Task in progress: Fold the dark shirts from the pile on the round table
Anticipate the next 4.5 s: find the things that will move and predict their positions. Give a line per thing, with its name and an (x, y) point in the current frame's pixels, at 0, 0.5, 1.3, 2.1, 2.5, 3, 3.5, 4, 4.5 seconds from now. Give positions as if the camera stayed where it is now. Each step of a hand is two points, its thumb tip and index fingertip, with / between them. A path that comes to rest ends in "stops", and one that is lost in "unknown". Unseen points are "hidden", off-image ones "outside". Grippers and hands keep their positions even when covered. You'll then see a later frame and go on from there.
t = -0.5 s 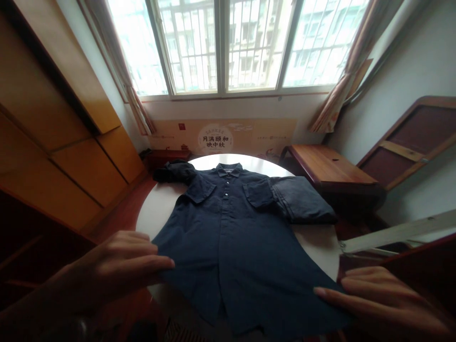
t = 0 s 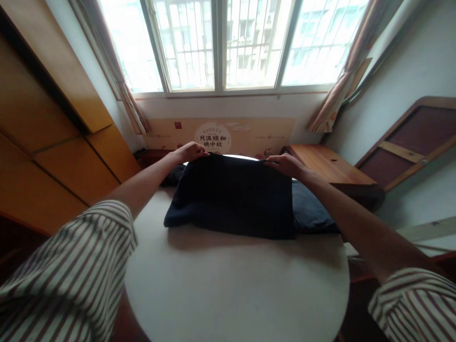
navy button-up shirt: (232, 198) (234, 199) (229, 221) (227, 268) (228, 268) (228, 265) stops
left hand: (207, 148)/(203, 158) (219, 169)/(217, 167) (165, 245)/(176, 245) (179, 228)/(177, 221) (164, 210)/(162, 212) (178, 209)/(179, 205) (190, 196)/(188, 203) (211, 221)/(217, 214) (239, 226)/(244, 211)
right hand: (266, 163)/(264, 163) (251, 178)/(252, 171) (287, 262)/(268, 255) (272, 216)/(269, 210) (272, 210)/(273, 212) (259, 206)/(259, 201) (251, 197)/(252, 201) (229, 275)/(220, 249) outside/(201, 307)

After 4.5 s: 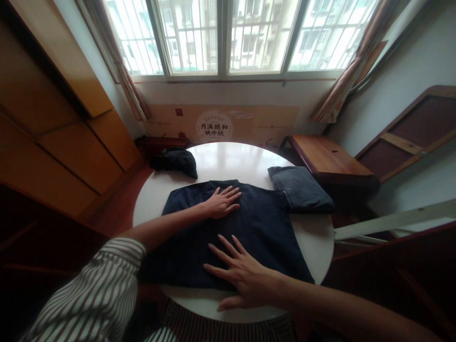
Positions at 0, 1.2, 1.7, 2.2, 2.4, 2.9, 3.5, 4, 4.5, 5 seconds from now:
left hand: (238, 207)/(243, 194) (221, 211)/(226, 208) (237, 191)/(233, 182) (236, 191)/(230, 189) (234, 189)/(231, 183) (223, 280)/(226, 250) (220, 270)/(231, 258) (238, 188)/(232, 181) (239, 194)/(230, 193) (238, 189)/(233, 188)
right hand: (223, 314)/(204, 267) (232, 316)/(217, 292) (232, 295)/(220, 277) (225, 286)/(215, 269) (224, 280)/(216, 267) (231, 281)/(222, 270) (244, 273)/(230, 261) (223, 274)/(215, 260) (223, 277)/(215, 261) (225, 272)/(214, 256)

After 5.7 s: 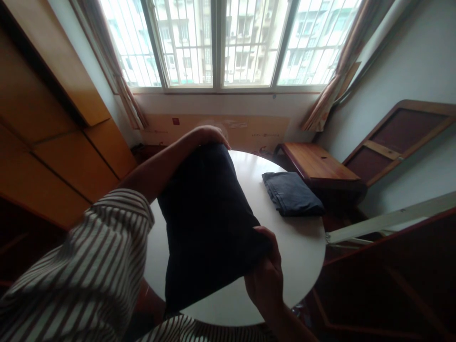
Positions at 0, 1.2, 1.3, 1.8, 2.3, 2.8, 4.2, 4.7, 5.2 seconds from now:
navy button-up shirt: (210, 223) (223, 219) (223, 221) (226, 219) (226, 217) (225, 224) (225, 224) (227, 225) (235, 229)
left hand: (229, 143)/(223, 146) (233, 167)/(229, 171) (235, 170)/(230, 173) (222, 183)/(215, 188) (213, 177)/(209, 178) (239, 196)/(243, 187) (203, 204)/(195, 192) (215, 214)/(205, 189) (200, 219)/(197, 204)
right hand: (254, 244)/(252, 229) (267, 244)/(246, 222) (270, 246)/(249, 225) (240, 251)/(223, 241) (230, 247)/(214, 236) (227, 227)/(225, 216) (248, 205)/(248, 200) (234, 202)/(241, 204) (264, 217)/(260, 205)

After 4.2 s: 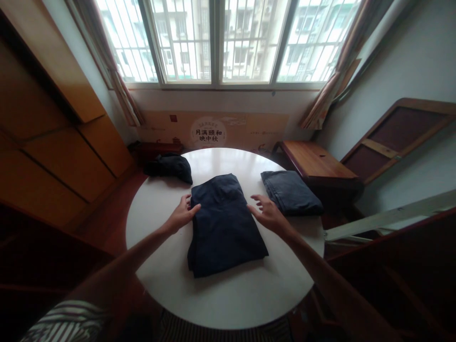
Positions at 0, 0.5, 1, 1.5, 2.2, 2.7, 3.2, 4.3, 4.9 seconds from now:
navy button-up shirt: (224, 225) (225, 226) (233, 233) (235, 186) (222, 206) (227, 210) (293, 178) (296, 188) (296, 188)
black polo shirt: (169, 167) (169, 167) (169, 167) (169, 167) (169, 167) (169, 167) (169, 167) (169, 167) (196, 187)
left hand: (201, 204)/(192, 192) (213, 214)/(203, 188) (197, 221)/(193, 205) (208, 200)/(202, 158) (213, 194)/(206, 185) (211, 197)/(208, 193) (266, 167)/(276, 165) (201, 171)/(190, 161) (228, 225)/(232, 224)
right hand: (246, 205)/(247, 199) (232, 201)/(240, 204) (263, 219)/(260, 206) (270, 183)/(269, 172) (240, 198)/(244, 191) (244, 209)/(245, 199) (313, 199)/(294, 193) (277, 212)/(266, 203) (229, 223)/(223, 203)

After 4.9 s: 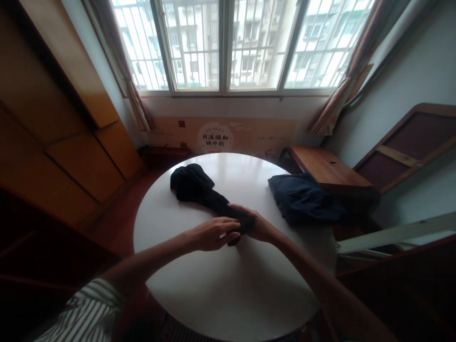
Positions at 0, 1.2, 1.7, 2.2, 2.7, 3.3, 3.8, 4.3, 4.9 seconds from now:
black polo shirt: (203, 192) (212, 226) (244, 226) (236, 226) (220, 185) (220, 189) (217, 218) (212, 231) (212, 246)
left hand: (234, 231)/(239, 230) (206, 208)/(206, 206) (221, 216)/(220, 199) (201, 199)/(199, 207) (192, 154)/(188, 156) (198, 186)/(194, 187) (179, 198)/(174, 200) (165, 202)/(164, 198) (200, 176)/(200, 177)
right hand: (235, 229)/(229, 208) (230, 252)/(228, 217) unknown

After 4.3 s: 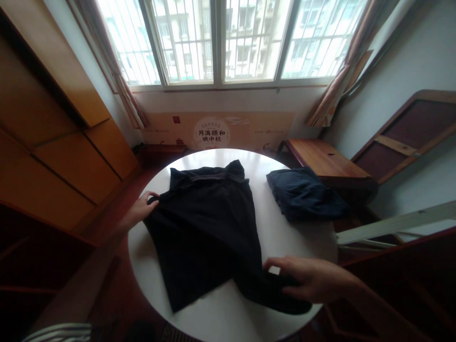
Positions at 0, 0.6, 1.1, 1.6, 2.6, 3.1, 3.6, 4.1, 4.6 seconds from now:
black polo shirt: (210, 231) (212, 247) (214, 243) (212, 238) (218, 236) (215, 231) (216, 238) (219, 229) (220, 230)
left hand: (161, 203)/(159, 199) (197, 174)/(196, 175) (189, 177)/(187, 171) (156, 177)/(155, 175) (203, 183)/(202, 178) (177, 290)/(187, 279) (186, 198)/(185, 204) (210, 168)/(209, 164) (206, 167)/(207, 164)
right hand: (287, 290)/(266, 270) (218, 179)/(220, 174) (222, 196)/(221, 189) (248, 254)/(241, 233) (238, 170)/(242, 163) (249, 283)/(248, 278) (232, 193)/(233, 195) (216, 170)/(216, 165) (214, 187)/(216, 178)

